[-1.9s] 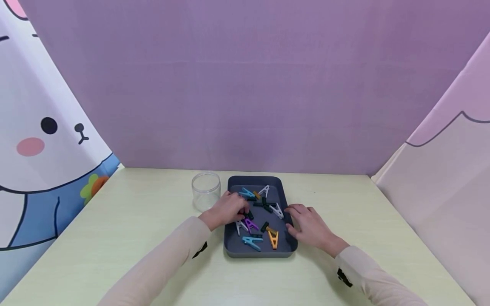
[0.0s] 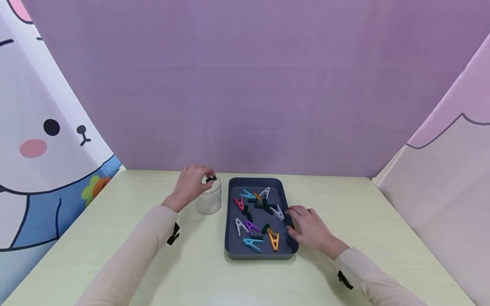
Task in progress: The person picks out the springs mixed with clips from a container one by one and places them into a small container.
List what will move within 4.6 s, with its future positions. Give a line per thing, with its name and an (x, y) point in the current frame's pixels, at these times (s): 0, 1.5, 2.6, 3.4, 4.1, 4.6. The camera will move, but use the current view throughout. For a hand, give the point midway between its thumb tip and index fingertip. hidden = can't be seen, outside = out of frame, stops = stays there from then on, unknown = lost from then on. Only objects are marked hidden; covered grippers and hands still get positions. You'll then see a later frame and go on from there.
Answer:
black spring: (211, 179) (202, 210) stops
left hand: (211, 180) (211, 180) (239, 200) (244, 209) stops

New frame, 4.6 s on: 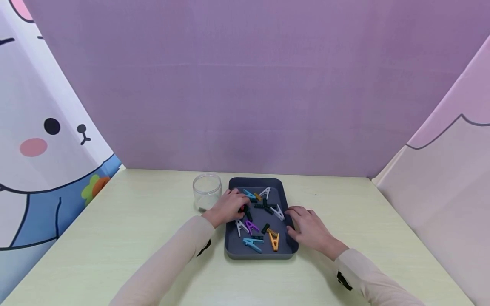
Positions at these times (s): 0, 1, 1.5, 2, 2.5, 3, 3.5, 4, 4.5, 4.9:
black spring: (246, 208) (246, 204) (243, 194) (231, 182) (217, 177) (209, 179) (214, 197) (214, 197) (214, 197) hidden
left hand: (246, 211) (246, 206) (244, 195) (232, 184) (217, 178) (209, 181) (208, 181) (207, 181) (210, 179) (223, 186)

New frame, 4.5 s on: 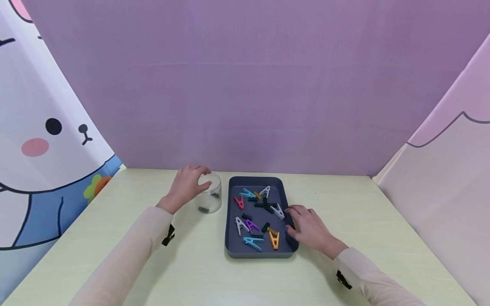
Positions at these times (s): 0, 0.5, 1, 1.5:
left hand: (209, 178) (222, 185) (235, 199) unknown

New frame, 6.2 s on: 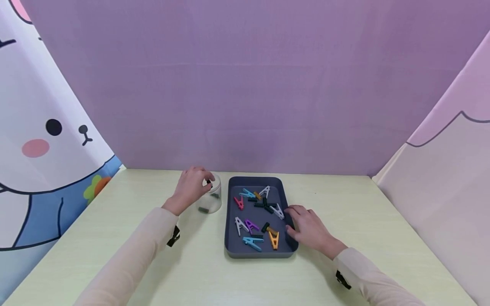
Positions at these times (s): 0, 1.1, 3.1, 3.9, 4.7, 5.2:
black spring: (208, 181) (200, 198) stops
left hand: (211, 183) (212, 181) (255, 234) (257, 237) (257, 239) unknown

